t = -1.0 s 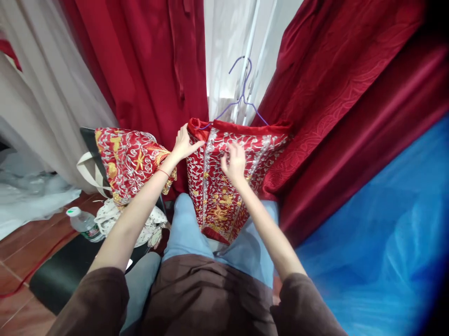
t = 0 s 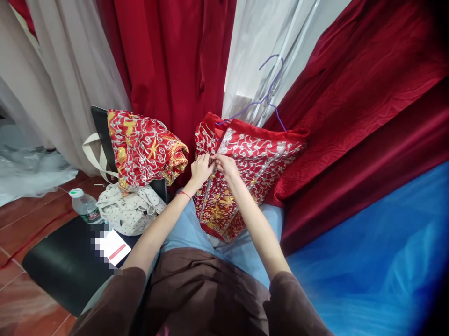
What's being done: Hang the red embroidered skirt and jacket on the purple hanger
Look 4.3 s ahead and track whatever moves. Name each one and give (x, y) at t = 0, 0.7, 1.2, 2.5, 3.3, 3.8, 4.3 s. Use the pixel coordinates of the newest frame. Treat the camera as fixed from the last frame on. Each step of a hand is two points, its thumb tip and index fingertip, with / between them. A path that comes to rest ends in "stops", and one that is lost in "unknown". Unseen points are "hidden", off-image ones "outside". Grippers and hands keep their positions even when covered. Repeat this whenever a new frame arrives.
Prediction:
left hand: (214, 162)/(211, 161) (216, 161)/(216, 162) (215, 165)/(215, 167) (222, 154)/(222, 157) (223, 184)/(225, 184) (217, 180)/(216, 184) (216, 181)/(212, 181)
right hand: (213, 153)/(214, 158) (220, 133)/(221, 136) (223, 127)/(224, 132) (296, 154)/(294, 152) (236, 184)/(231, 186) (218, 190)/(215, 198) (217, 192)/(216, 199)

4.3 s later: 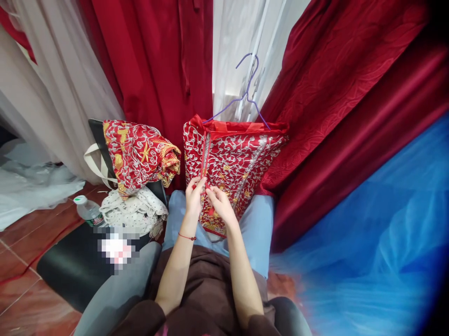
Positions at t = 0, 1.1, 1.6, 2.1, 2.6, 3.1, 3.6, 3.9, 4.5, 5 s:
red embroidered skirt: (230, 168) (231, 168) (232, 167) (229, 169) (230, 163) (238, 148) (240, 143) (234, 142) (232, 143) (233, 138)
left hand: (206, 178)/(203, 179) (210, 183)/(206, 184) (215, 189)/(211, 187) (198, 142)/(200, 147) (189, 124)/(186, 124) (216, 132)/(207, 134) (220, 130)/(214, 135) (212, 128)/(206, 131) (211, 101)/(212, 108) (214, 100)/(212, 103)
right hand: (207, 188)/(207, 195) (211, 177)/(208, 181) (217, 178)/(217, 177) (230, 152)/(230, 155) (253, 141)/(252, 146) (215, 133)/(213, 133) (220, 126)/(219, 129) (224, 128)/(223, 131) (232, 129)/(232, 131) (222, 138)/(221, 140)

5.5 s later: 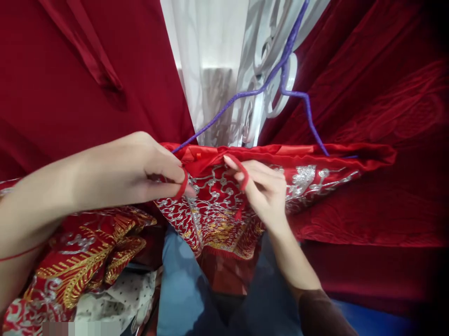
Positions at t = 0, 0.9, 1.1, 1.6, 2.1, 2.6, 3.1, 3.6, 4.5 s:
red embroidered skirt: (246, 201) (243, 194) (243, 193) (231, 194) (227, 196) (228, 196) (224, 202) stops
right hand: (237, 174)/(222, 159) (205, 174)/(201, 183) (209, 169)/(202, 173) (228, 163)/(225, 157) (230, 169)/(226, 167) (211, 183)/(205, 183) (205, 179)/(205, 178) (220, 167)/(219, 167) (200, 159)/(203, 152)

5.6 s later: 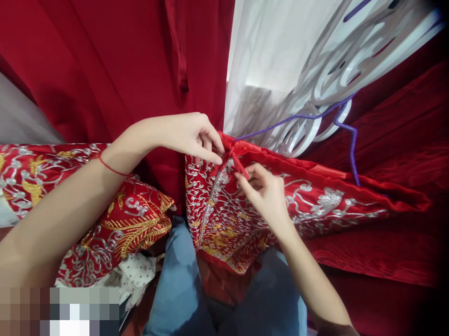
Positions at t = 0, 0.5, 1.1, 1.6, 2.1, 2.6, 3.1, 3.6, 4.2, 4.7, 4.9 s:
red embroidered skirt: (260, 205) (258, 206) (259, 207) (258, 206) (260, 206) (255, 209) (251, 209) (253, 207) (251, 206) (264, 212) (292, 235)
left hand: (220, 163)/(224, 158) (222, 138)/(217, 144) (228, 145)/(221, 152) (230, 167)/(220, 170) (231, 153)/(212, 162) (228, 148)/(226, 142) (233, 152)/(233, 142) (222, 167)/(220, 166) (212, 158)/(202, 160) (199, 148)/(186, 146) (210, 120)/(195, 131)
right hand: (237, 175)/(241, 181) (269, 164)/(260, 161) (265, 180)/(238, 163) (263, 175)/(241, 162) (267, 157)/(252, 146) (247, 143)/(241, 147) (251, 144)/(247, 147) (244, 162)/(244, 168) (258, 165)/(258, 170) (272, 172)/(270, 173) (293, 192)/(288, 182)

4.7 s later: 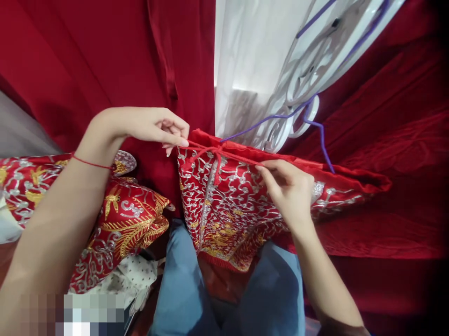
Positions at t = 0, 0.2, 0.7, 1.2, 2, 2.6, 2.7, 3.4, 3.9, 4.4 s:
red embroidered skirt: (246, 201) (260, 213) (275, 240) (280, 262) hidden hidden hidden hidden hidden hidden
red embroidered jacket: (102, 217) (102, 217) (102, 217) (102, 217) (71, 225) (166, 281) (177, 276) (186, 317) (181, 271) (196, 265)
left hand: (188, 150)/(178, 149) (198, 124)/(185, 135) (198, 141)/(188, 145) (196, 151)/(183, 151) (26, 296)/(47, 260) (75, 306)/outside (68, 294)/outside (164, 285)/(167, 262) unknown
right hand: (257, 168)/(255, 168) (275, 184)/(270, 176) (382, 180)/(375, 192) (378, 166)/(379, 162) (118, 295)/(72, 275) (183, 302)/(169, 320) unknown

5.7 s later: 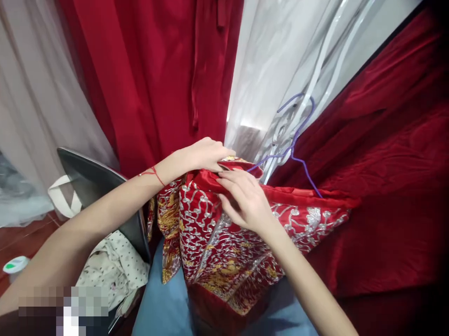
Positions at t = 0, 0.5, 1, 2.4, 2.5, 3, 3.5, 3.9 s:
red embroidered jacket: (172, 205) (243, 176) (238, 173) (257, 160) (258, 159) (248, 156) (242, 158) (240, 162)
left hand: (226, 169)/(224, 161) (254, 177)/(240, 170) (253, 180)/(237, 162) (251, 141)/(239, 145) (254, 146)/(240, 146) (212, 145)/(214, 143) (185, 139)/(186, 143) (185, 190)/(178, 188)
right hand: (229, 194)/(221, 186) (302, 159)/(294, 194) unknown

